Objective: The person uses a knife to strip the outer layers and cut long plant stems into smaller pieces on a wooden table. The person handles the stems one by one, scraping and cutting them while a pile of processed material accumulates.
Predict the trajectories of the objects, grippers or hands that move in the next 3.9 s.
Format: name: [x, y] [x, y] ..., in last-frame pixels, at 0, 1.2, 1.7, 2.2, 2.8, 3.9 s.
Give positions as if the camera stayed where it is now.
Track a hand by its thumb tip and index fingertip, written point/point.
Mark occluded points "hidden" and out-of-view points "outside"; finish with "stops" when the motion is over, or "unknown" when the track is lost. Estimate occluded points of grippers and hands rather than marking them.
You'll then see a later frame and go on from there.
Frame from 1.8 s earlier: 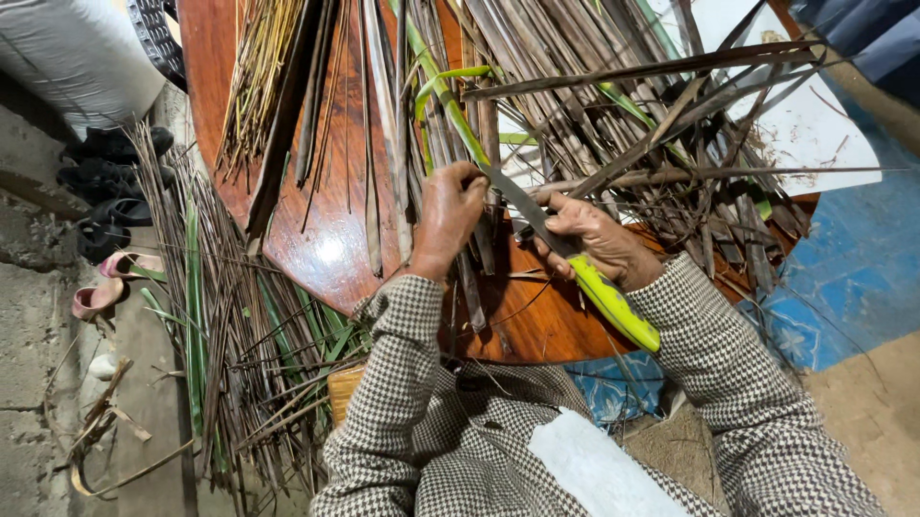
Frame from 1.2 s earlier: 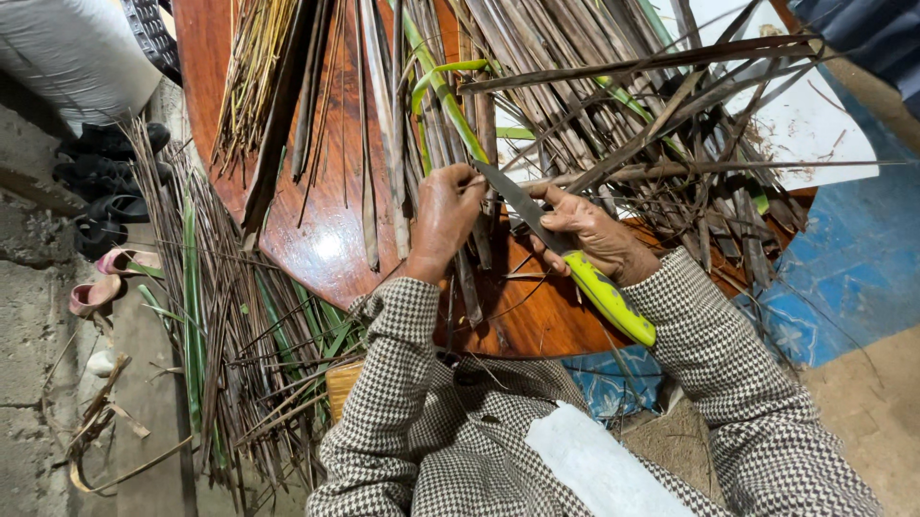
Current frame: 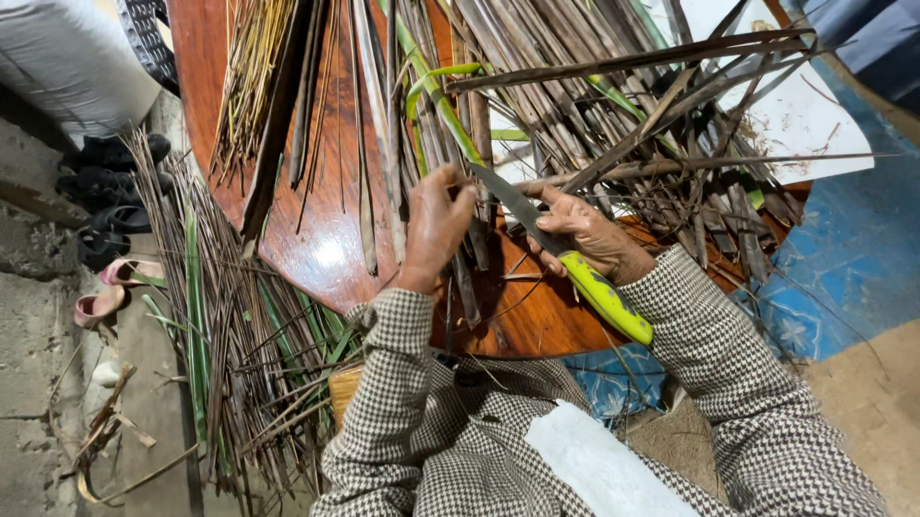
knife with lime-green handle: [562, 253] [577, 239] [593, 222] [582, 238] [568, 248] [591, 224]
long thin dried palm leaf stem: [601, 164] [618, 155] [608, 158] [607, 161] [609, 158] [597, 158]
left hand: [471, 188]/[473, 189] [500, 225]/[503, 228] [485, 250]/[487, 256] [482, 239]/[483, 245] [495, 233]/[493, 244] [467, 255]/[467, 258]
right hand: [539, 222]/[517, 194] [554, 200]/[535, 186] [572, 181]/[556, 173] [560, 195]/[551, 182] [538, 211]/[525, 203] [573, 191]/[556, 179]

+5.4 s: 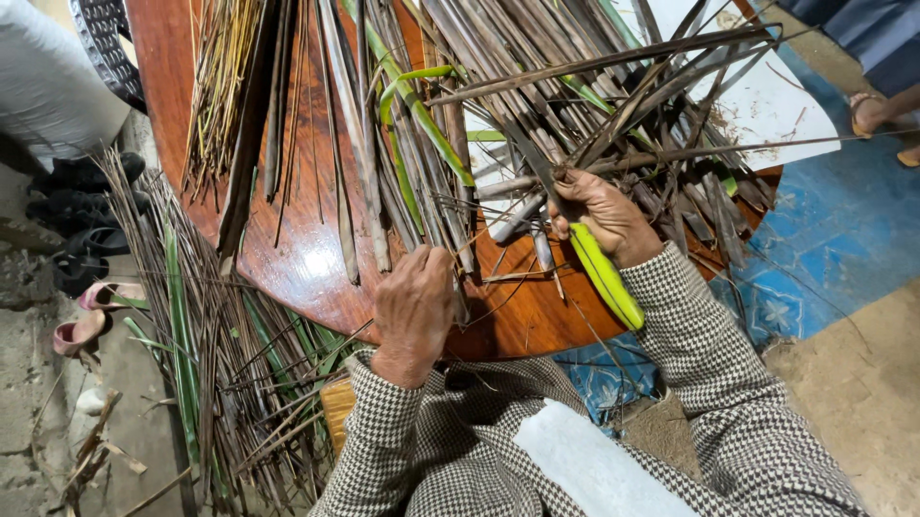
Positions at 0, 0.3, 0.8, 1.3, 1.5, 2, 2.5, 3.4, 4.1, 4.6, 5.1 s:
knife with lime-green handle: [571, 223] [556, 250] [555, 249] [552, 249] [552, 249] [542, 261] [540, 262] [563, 234] [532, 265] [535, 257] [547, 250]
left hand: [441, 267]/[442, 279] [467, 250]/[472, 252] [476, 251]/[480, 252] [474, 250]/[464, 258] [475, 248]/[470, 257] [485, 248]/[484, 250] [489, 243]/[487, 245] [482, 257]/[480, 258] [479, 245]/[477, 242] [472, 245]/[470, 252] [468, 257]/[463, 267]
right hand: [557, 189]/[548, 181] [530, 209]/[518, 199] [533, 209]/[526, 203] [532, 212]/[520, 205] [531, 209]/[523, 205] [515, 224]/[508, 225] [516, 224]/[508, 225] [548, 195]/[544, 194] [511, 226]/[502, 218] [509, 222]/[500, 215] [522, 210]/[513, 204]

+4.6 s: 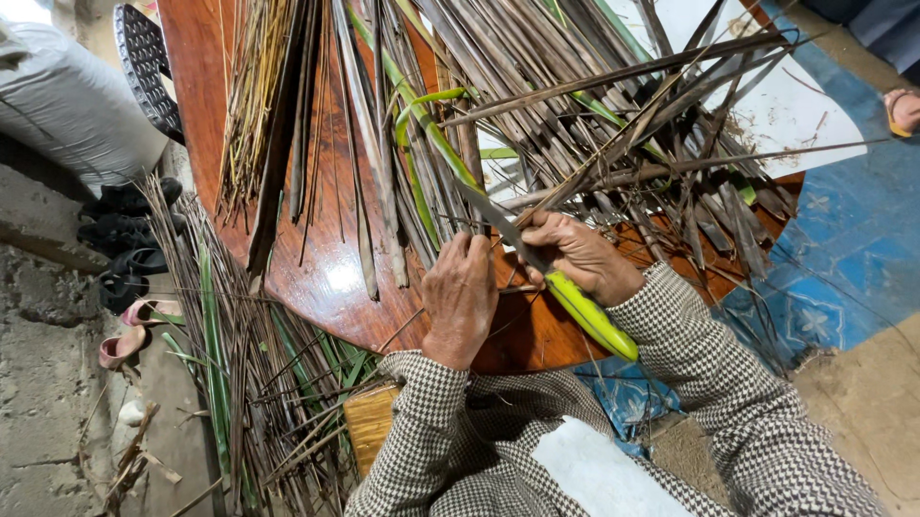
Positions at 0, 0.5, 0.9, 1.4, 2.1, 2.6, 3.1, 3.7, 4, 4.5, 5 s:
knife with lime-green handle: [548, 271] [559, 264] [565, 256] [569, 249] [542, 265] [524, 274] [529, 280] [554, 245] [562, 242] [555, 252] [527, 287]
long thin dried palm leaf stem: [581, 172] [581, 176] [578, 176] [575, 173] [580, 177] [575, 185] [570, 186] [575, 182] [574, 182] [572, 184] [565, 192]
left hand: [486, 260]/[483, 267] [482, 272]/[476, 282] [477, 280]/[470, 292] [467, 290]/[461, 300] [479, 256]/[476, 265] [480, 249]/[478, 253] [475, 249]/[477, 256] [474, 261]/[477, 264] [472, 265]/[475, 269] [470, 268]/[475, 268] [481, 257]/[475, 253]
right hand: [522, 238]/[512, 231] [534, 226]/[524, 219] [541, 223]/[534, 214] [551, 214]/[541, 203] [519, 235]/[507, 228] [502, 244]/[483, 233] [501, 250]/[485, 234] [534, 216]/[518, 204] [543, 212]/[531, 201] [533, 215]/[522, 204] [499, 255]/[486, 241]

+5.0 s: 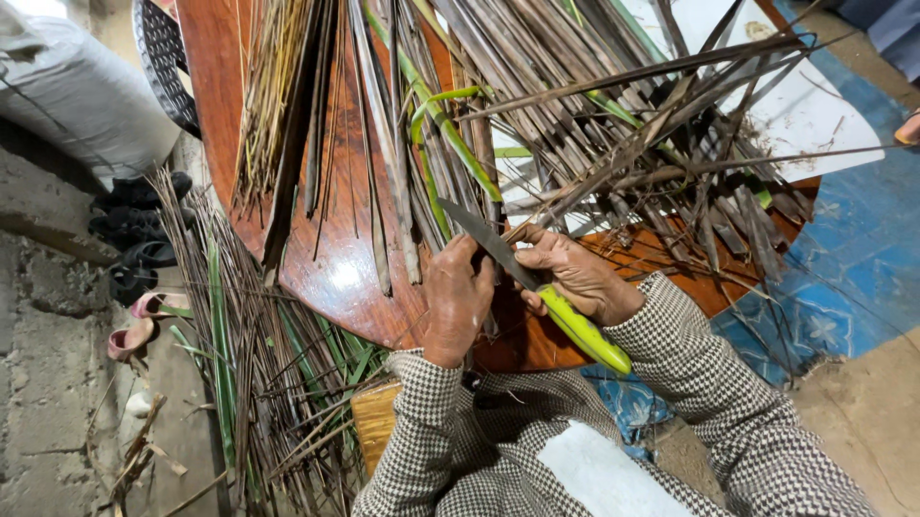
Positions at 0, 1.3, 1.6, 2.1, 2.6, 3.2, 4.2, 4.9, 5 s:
knife with lime-green handle: [540, 287] [594, 216] [595, 212] [572, 218] [550, 235] [565, 242] [597, 215] [586, 229] [575, 246]
long thin dried palm leaf stem: [581, 192] [582, 178] [577, 183] [562, 185] [549, 185] [542, 196] [555, 200] [542, 206] [541, 208]
left hand: [495, 256]/[489, 252] [481, 277]/[477, 282] [469, 288]/[469, 289] [448, 257]/[452, 256] [508, 229]/[513, 223] [514, 218]/[512, 218] [483, 253]/[486, 259] [479, 243]/[479, 243] [482, 237]/[482, 238]
right hand: [513, 255]/[500, 240] [574, 185]/[566, 184] [578, 182]/[575, 183] [561, 186]/[562, 192] [534, 201]/[536, 199] [549, 208]/[543, 191] [584, 186]/[578, 180] [572, 195]/[565, 189] [563, 210]/[552, 200]

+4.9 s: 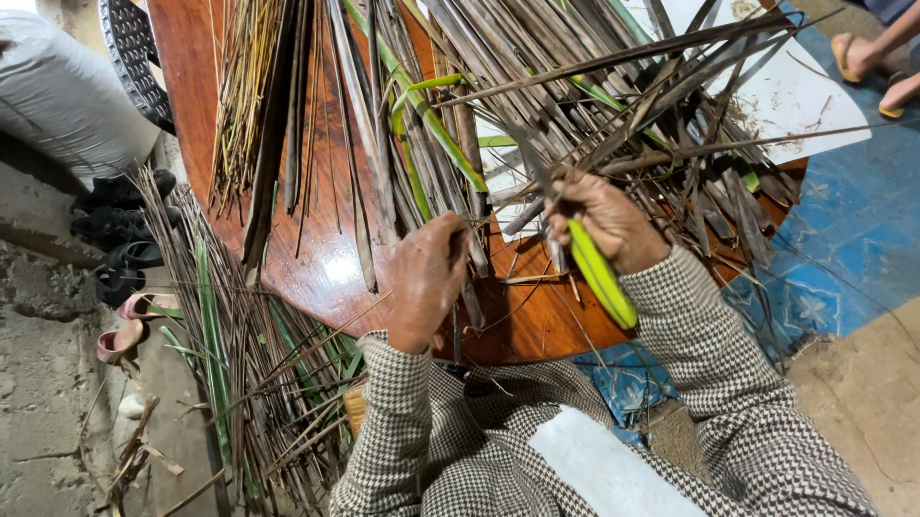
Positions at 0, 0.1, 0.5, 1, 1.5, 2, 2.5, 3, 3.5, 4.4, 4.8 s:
knife with lime-green handle: [571, 217] [561, 235] [563, 279] [535, 263] [552, 245] [550, 247] [575, 216] [568, 216] [527, 275] [589, 212] [544, 245]
long thin dried palm leaf stem: [526, 195] [525, 197] [506, 215] [509, 210] [511, 211] [508, 219] [498, 231] [478, 235] [482, 233] [469, 241] [484, 228]
left hand: [463, 235]/[463, 234] [466, 229]/[466, 230] [462, 211]/[464, 212] [490, 225]/[485, 224] [493, 238]/[488, 237] [484, 248]/[481, 251] [471, 255]/[474, 257] [450, 262]/[453, 256] [480, 237]/[485, 239] [442, 260]/[446, 260] [481, 230]/[485, 226]
right hand: [556, 182]/[549, 177] [547, 199]/[536, 189] [543, 247]/[530, 235] [513, 229]/[498, 211] [529, 212]/[518, 204] [526, 213]/[512, 207] [562, 184]/[551, 174] [559, 184]/[552, 178] [507, 240]/[493, 226] [577, 178]/[571, 166] [531, 210]/[528, 197]

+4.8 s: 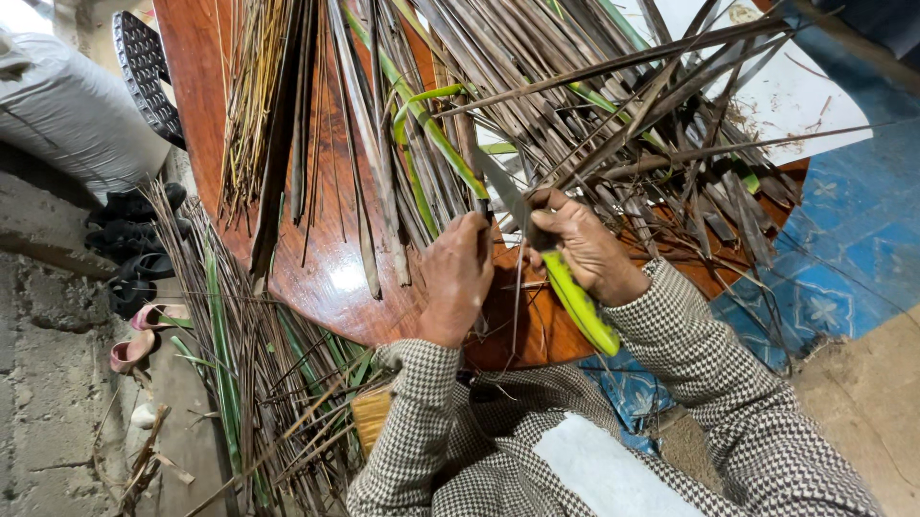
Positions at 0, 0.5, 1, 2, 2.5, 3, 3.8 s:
knife with lime-green handle: [545, 248] [578, 214] [587, 209] [542, 247] [547, 245] [557, 280] [555, 252]
long thin dried palm leaf stem: [486, 233] [485, 242] [472, 251] [481, 229] [473, 233] [476, 234] [470, 237]
left hand: [482, 234]/[486, 230] [485, 249]/[485, 247] [471, 253]/[472, 250] [473, 241]/[475, 238] [465, 223]/[468, 222] [458, 214]/[469, 218] [466, 232]/[461, 234]
right hand: [532, 214]/[529, 202] [564, 181]/[561, 171] [574, 174]/[571, 168] [525, 207]/[518, 190] [527, 209]/[516, 197] [537, 248]/[516, 232] [539, 222]/[531, 204]

